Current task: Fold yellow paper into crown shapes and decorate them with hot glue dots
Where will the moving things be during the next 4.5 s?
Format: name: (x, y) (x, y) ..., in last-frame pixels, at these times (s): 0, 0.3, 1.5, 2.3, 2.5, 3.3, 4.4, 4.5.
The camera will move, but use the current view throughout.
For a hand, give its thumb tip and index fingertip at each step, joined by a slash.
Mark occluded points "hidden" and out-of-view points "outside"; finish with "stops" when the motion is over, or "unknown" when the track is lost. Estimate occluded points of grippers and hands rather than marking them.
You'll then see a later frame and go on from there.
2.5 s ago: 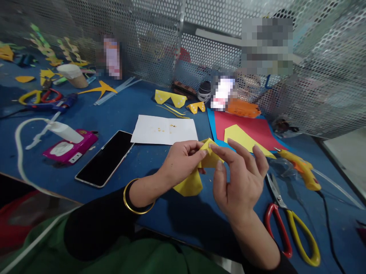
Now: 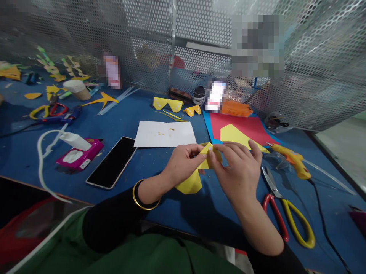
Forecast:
yellow glasses-shaped paper cutout: (197, 167) (197, 168) (198, 166) (197, 165) (197, 164) (195, 160) stops
yellow hot glue gun: (293, 159) (293, 159) (293, 159) (329, 155) (346, 153) (240, 171) (235, 172) (235, 172)
left hand: (212, 157)/(213, 157) (212, 156)/(214, 157) (207, 154)/(208, 155) (205, 154)/(209, 152) (206, 153)/(208, 151) (204, 150)/(207, 148) stops
right hand: (213, 150)/(213, 149) (213, 150)/(213, 149) (280, 151)/(288, 145) unknown

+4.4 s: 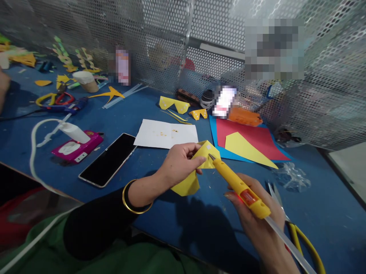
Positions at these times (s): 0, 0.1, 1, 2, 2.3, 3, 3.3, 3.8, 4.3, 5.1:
yellow hot glue gun: (241, 189) (242, 189) (241, 190) (241, 189) (242, 189) (242, 189) (242, 189) (242, 189) (243, 189) (265, 189)
right hand: (225, 190)/(230, 179) (225, 190)/(229, 177) (224, 189)/(232, 172) (225, 189)/(234, 171) (225, 189)/(234, 171) (225, 189)/(234, 172) (225, 191)/(234, 172) (224, 189)/(234, 171) (225, 189)/(235, 172) (244, 189)/(240, 174)

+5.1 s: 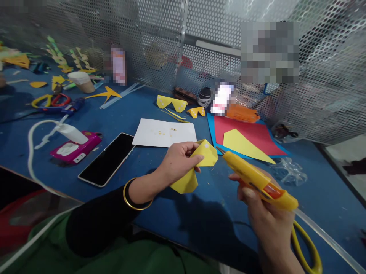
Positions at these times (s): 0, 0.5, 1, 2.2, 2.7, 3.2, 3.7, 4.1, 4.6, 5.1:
yellow glasses-shaped paper cutout: (195, 166) (194, 164) (194, 166) (203, 182) (205, 183) (206, 184) (202, 180) (198, 170) (196, 171) (202, 172)
yellow hot glue gun: (260, 183) (265, 164) (298, 161) (292, 165) stops
left hand: (206, 158)/(205, 157) (204, 156)/(206, 153) (204, 157)/(206, 155) (214, 178)/(218, 177) (211, 179)/(218, 176) (212, 179)/(218, 177) (210, 173)/(213, 171) (207, 161)/(210, 157) (208, 164)/(210, 158) (210, 167)/(206, 164)
right hand: (241, 183)/(237, 169) (248, 170)/(249, 168) (290, 163)/(292, 169) (187, 136)/(186, 136) (177, 133)/(175, 134) (173, 137)/(171, 138) (180, 128)/(182, 130) (217, 138)/(220, 142) (217, 160)/(219, 163) (220, 158)/(221, 161)

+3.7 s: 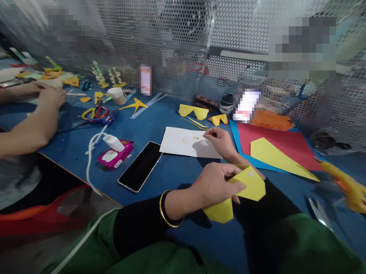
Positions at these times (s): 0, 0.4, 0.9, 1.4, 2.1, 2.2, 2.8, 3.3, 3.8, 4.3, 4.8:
yellow glasses-shaped paper cutout: (236, 193) (230, 182) (227, 183) (233, 184) (229, 194) (230, 194) (232, 185) (233, 184) (233, 183) (229, 182) (228, 184)
left hand: (245, 187)/(247, 186) (241, 174)/(243, 169) (241, 177)/(242, 170) (244, 181)/(239, 176) (253, 177)/(238, 182) (255, 180)/(237, 181) (252, 176)/(240, 177) (246, 174)/(240, 178) (246, 181)/(239, 179) (243, 175)/(239, 171) (242, 178)/(239, 180)
right hand: (205, 136)/(206, 137) (250, 150)/(252, 153) (252, 173)/(252, 177) (255, 171)/(255, 174) (258, 182)/(246, 181) (260, 184)/(244, 181) (250, 176)/(247, 178) (247, 176)/(244, 180) (256, 175)/(251, 178) (255, 177)/(252, 180) (253, 178)/(250, 181)

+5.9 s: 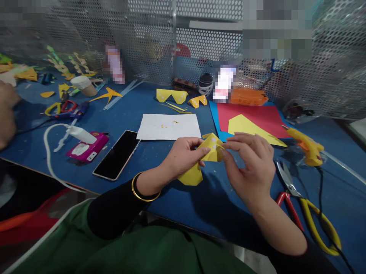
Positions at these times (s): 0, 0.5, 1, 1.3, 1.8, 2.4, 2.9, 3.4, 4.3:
right hand: (224, 150)/(222, 148) (214, 159)/(211, 147) (210, 161)/(210, 147) (211, 160)/(208, 148) (208, 164)/(210, 144) (213, 158)/(217, 149) (228, 152)/(219, 150) (228, 153)/(221, 144) (206, 163)/(211, 145)

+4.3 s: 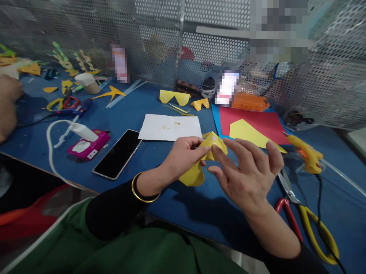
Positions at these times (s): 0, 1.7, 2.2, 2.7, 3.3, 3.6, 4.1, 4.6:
yellow glasses-shaped paper cutout: (203, 159) (201, 158) (200, 158) (197, 156) (196, 152) stops
yellow hot glue gun: (308, 153) (306, 151) (314, 140) (327, 121) (258, 150) (246, 158) (241, 158) (241, 159)
small silver gem: hidden (212, 143) (210, 142) (208, 139) (205, 135) (202, 130) stops
left hand: (214, 147)/(214, 151) (212, 154)/(214, 150) (210, 153)/(212, 149) (207, 149)/(211, 145) (205, 145)/(207, 142) (202, 141)/(205, 139) stops
right hand: (208, 166)/(214, 148) (306, 153)/(327, 171) unknown

